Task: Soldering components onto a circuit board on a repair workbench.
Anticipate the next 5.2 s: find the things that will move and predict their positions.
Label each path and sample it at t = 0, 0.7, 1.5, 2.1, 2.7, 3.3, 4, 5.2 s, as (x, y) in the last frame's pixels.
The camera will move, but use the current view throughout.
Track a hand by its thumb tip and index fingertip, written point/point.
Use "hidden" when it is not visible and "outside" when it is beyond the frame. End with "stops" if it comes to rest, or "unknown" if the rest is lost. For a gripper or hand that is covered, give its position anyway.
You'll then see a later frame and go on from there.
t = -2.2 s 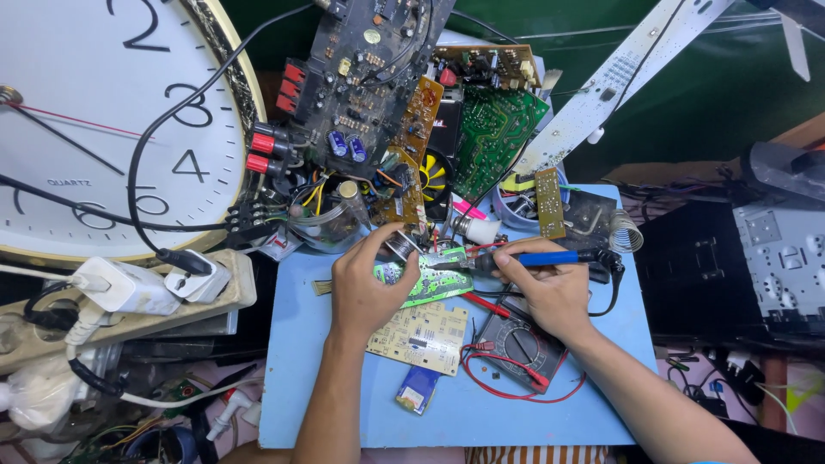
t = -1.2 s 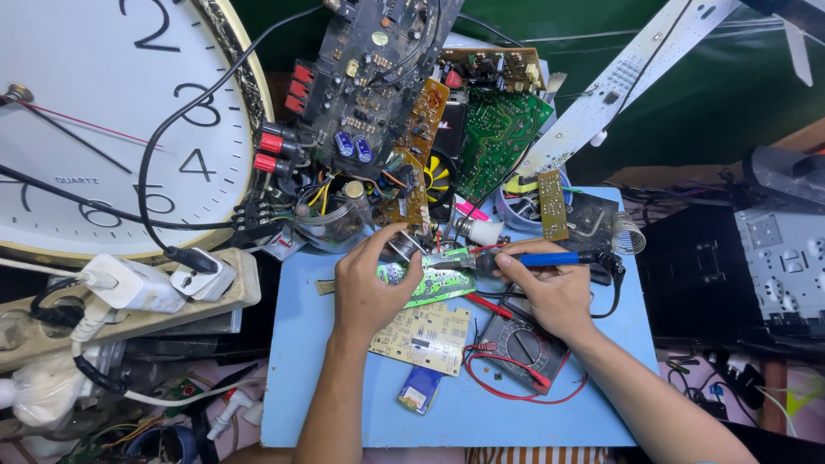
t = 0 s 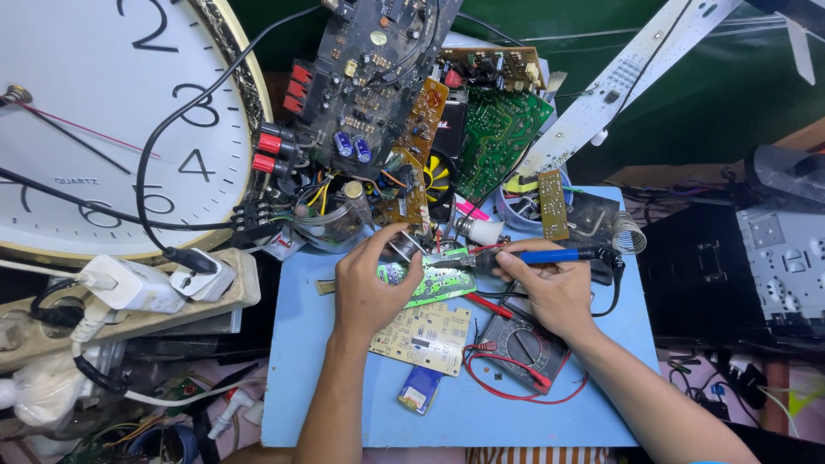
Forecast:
blue-handled soldering iron: (522, 258) (524, 257) (525, 258) (525, 257) (528, 257) (537, 255) (548, 265) (526, 311)
solder wire spool: (405, 247) (405, 248) (404, 249) (405, 248) (403, 246) (404, 243) (403, 235) (476, 285)
left hand: (418, 256)/(409, 228) (417, 257)/(408, 229) (416, 257)/(407, 228) (417, 256)/(408, 228) (415, 253)/(406, 225) (403, 247)/(406, 218) (412, 256)/(400, 205) (477, 310)/(481, 264)
right hand: (498, 253)/(501, 246) (501, 253)/(505, 243) (502, 251)/(506, 243) (500, 253)/(504, 245) (503, 254)/(507, 248) (515, 249)/(517, 243) (523, 254)/(529, 251) (485, 299)/(490, 274)

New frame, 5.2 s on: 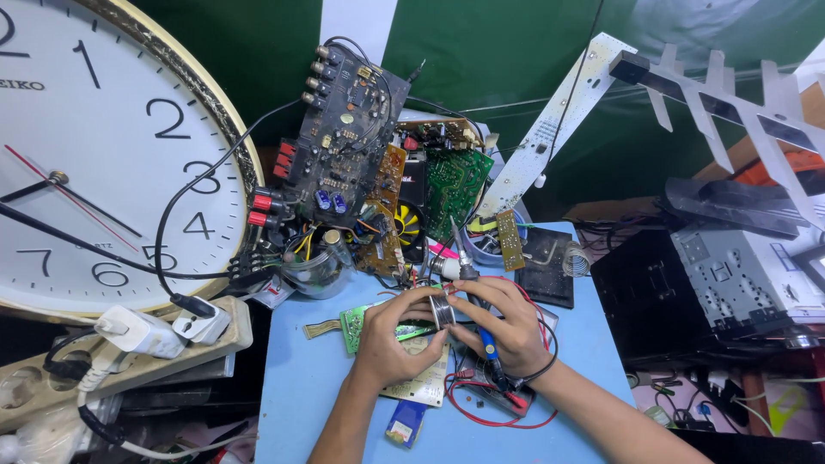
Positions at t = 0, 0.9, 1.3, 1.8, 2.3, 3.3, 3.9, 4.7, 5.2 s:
blue-handled soldering iron: (485, 330) (485, 327) (488, 318) (494, 318) (494, 317) (487, 318) (521, 283) (511, 279) (493, 286)
solder wire spool: (441, 311) (435, 302) (436, 301) (407, 281) (392, 281) (391, 284) (374, 277) (378, 282) (370, 281)
left hand: (443, 332)/(444, 292) (433, 312)/(431, 293) (444, 314)/(432, 285) (418, 291)/(409, 284) (419, 299)/(406, 283) (412, 298)/(391, 262) (389, 295)/(366, 264) (389, 296)/(374, 268) (381, 294)/(364, 265)
right hand: (451, 323)/(451, 300) (443, 326)/(450, 302) (456, 316)/(460, 310) (463, 301)/(463, 304) (464, 300)/(465, 302) (457, 303)/(455, 305) (498, 278)/(503, 273) (484, 279)/(495, 270) (473, 291)/(483, 280)

